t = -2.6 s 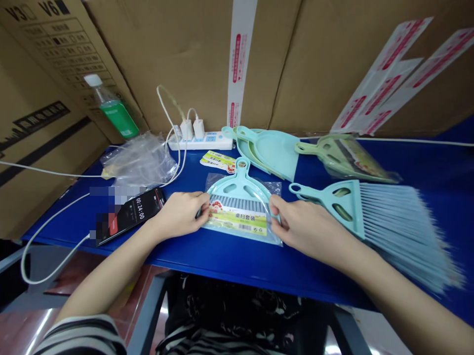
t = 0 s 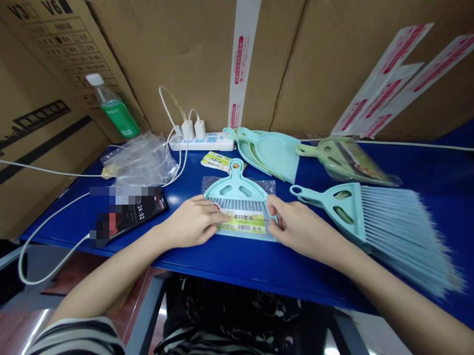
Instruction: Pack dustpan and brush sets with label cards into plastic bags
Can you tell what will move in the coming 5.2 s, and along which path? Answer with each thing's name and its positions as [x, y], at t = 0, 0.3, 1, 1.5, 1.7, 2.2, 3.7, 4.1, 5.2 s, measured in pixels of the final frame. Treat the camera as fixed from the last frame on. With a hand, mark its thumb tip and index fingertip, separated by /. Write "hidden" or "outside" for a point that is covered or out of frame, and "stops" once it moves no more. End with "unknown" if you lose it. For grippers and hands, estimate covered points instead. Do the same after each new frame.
left hand: [212, 222]/[228, 223] [213, 221]/[228, 222] [218, 222]/[230, 219] [217, 223]/[233, 220] [218, 223]/[231, 220] [219, 223]/[234, 219] [205, 201]/[198, 211] [214, 213]/[200, 228] [217, 221]/[210, 233]
right hand: [274, 222]/[272, 219] [276, 219]/[272, 217] [254, 217]/[250, 223] [252, 223]/[251, 227] [250, 222]/[251, 226] [249, 225]/[245, 226] [270, 209]/[271, 207] [269, 197]/[266, 175] unknown

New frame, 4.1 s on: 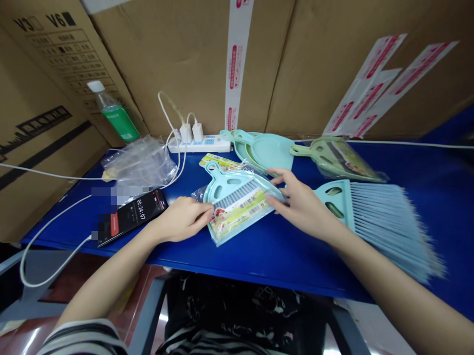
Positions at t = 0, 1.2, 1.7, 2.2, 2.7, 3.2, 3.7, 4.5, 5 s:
bagged blue dustpan and brush set: [237, 199] hidden hidden hidden [346, 156] stops
light blue dustpan: [270, 151] [270, 151] [270, 151] [270, 151] [270, 151] [276, 152] [245, 166] [246, 224] [247, 220]
light blue hand brush: [353, 209] [353, 209] [353, 209] [353, 209] [357, 209] [363, 206] [367, 191] [265, 196] [242, 203]
left hand: [213, 210]/[200, 225] [216, 218]/[210, 230] [218, 218]/[210, 229] [221, 215]/[213, 223] [245, 196]/[249, 189] [268, 165]/[264, 169] [239, 190]/[240, 192] [210, 197]/[212, 201] [205, 191]/[208, 201]

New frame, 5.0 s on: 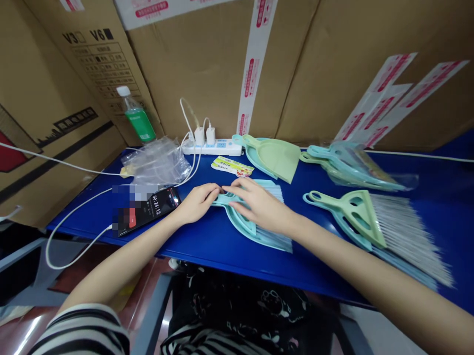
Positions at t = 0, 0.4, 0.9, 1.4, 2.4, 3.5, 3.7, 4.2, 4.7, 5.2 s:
light blue hand brush: [256, 202] [254, 208] [254, 207] [254, 207] [249, 212] [243, 215] [243, 215] [245, 213] [249, 213] [249, 212]
yellow-green label card: [232, 166] [232, 166] [232, 166] [232, 166] [232, 166] [229, 165] [229, 165] [244, 171] [267, 201] [263, 218]
left hand: [220, 190]/[221, 199] [228, 196]/[228, 201] [229, 202]/[232, 200] [230, 206]/[233, 202] [220, 200]/[225, 201] stops
right hand: [230, 204]/[218, 195] [240, 224]/[231, 197] [240, 223]/[226, 201] [242, 224]/[227, 203] [250, 227]/[243, 194] [247, 171]/[245, 177] [246, 170]/[246, 176] [262, 181]/[248, 185] [261, 222]/[245, 220] [258, 235]/[254, 194]

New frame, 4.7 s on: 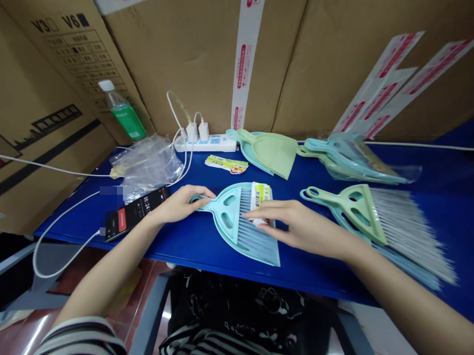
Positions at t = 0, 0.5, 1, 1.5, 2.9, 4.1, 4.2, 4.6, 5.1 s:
light blue dustpan: [247, 221] [247, 220] [249, 221] [258, 228] [255, 208] [270, 198] [274, 200] [289, 213] [276, 218]
light blue hand brush: [240, 216] [240, 215] [241, 216] [249, 223] [246, 207] [261, 193] [264, 194] [276, 208] [263, 214]
yellow-green label card: [261, 202] [258, 219] [257, 222] [266, 230] [263, 210] [281, 198] [287, 199] [298, 213] [284, 219]
clear plastic bag: hidden hidden hidden hidden [145, 172] [182, 198] [185, 200] [198, 202] [205, 198]
left hand: [211, 201]/[216, 203] [212, 200]/[217, 203] [212, 201]/[217, 204] [218, 212]/[223, 214] [185, 177]/[193, 175] [202, 227]/[205, 235] [208, 239]/[209, 244] [216, 226]/[223, 234] [220, 224]/[230, 233]
right hand: [255, 224]/[238, 221] [252, 236]/[249, 192] [261, 210]/[252, 182] [269, 186]/[264, 196] [263, 197]/[255, 170] [283, 184]/[278, 156] [287, 183]/[282, 152] [296, 193]/[288, 163] [287, 201]/[276, 172]

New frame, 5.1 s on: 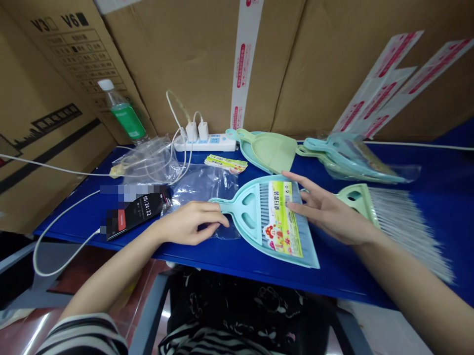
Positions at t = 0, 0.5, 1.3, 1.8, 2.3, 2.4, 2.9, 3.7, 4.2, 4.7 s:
light blue dustpan: [274, 217] [270, 207] [267, 211] [266, 214] [264, 215] [263, 214] [246, 211] [230, 208] stops
light blue hand brush: [261, 213] [262, 203] [258, 207] [257, 210] [255, 211] [254, 210] [240, 207] [224, 204] stops
yellow-green label card: [282, 218] [282, 209] [277, 212] [276, 216] [272, 218] [270, 217] [254, 214] [239, 211] stops
clear plastic bag: [204, 197] [210, 203] [212, 208] [219, 209] [226, 211] [226, 211] [235, 214] [237, 216] stops
left hand: [219, 223]/[229, 232] [222, 235]/[233, 245] [188, 184]/[190, 182] [194, 191]/[200, 182] [203, 196]/[204, 181] [202, 196]/[203, 182] [189, 192]/[194, 182] [177, 186]/[182, 182] [182, 187]/[190, 186] [216, 242]/[226, 221]
right hand: [285, 200]/[274, 171] [289, 194]/[280, 165] [284, 196]/[274, 169] [282, 199]/[274, 171] [278, 200]/[267, 177] [277, 198]/[267, 178] [277, 202]/[267, 186] stops

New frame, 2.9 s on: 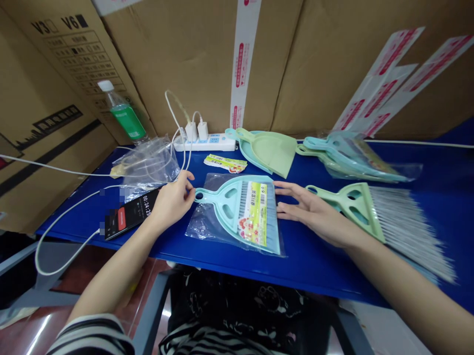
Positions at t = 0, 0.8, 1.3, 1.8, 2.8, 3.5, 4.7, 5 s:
light blue dustpan: [246, 210] [229, 208] [229, 208] [229, 209] [233, 212] [237, 199] [244, 200] [244, 199]
light blue hand brush: [239, 206] [224, 204] [223, 204] [223, 205] [228, 206] [235, 193] [244, 194] [244, 193]
yellow-green label card: [254, 213] [238, 211] [237, 211] [238, 211] [239, 215] [238, 206] [244, 208] [244, 207]
clear plastic bag: [235, 214] [237, 216] [237, 215] [239, 216] [244, 220] [241, 212] [242, 209] [243, 207]
left hand: [189, 192]/[193, 182] [177, 185]/[182, 181] [182, 186]/[190, 186] [215, 242]/[225, 220] [211, 233]/[225, 223] [199, 200]/[218, 198] [215, 211]/[227, 206] [219, 246]/[227, 225]
right hand: [276, 202]/[266, 185] [276, 201]/[266, 187] [276, 201]/[266, 187] [278, 200]/[265, 185] [272, 188]/[253, 183] [289, 218]/[280, 220] [275, 239]/[282, 235] [268, 236]/[276, 236]

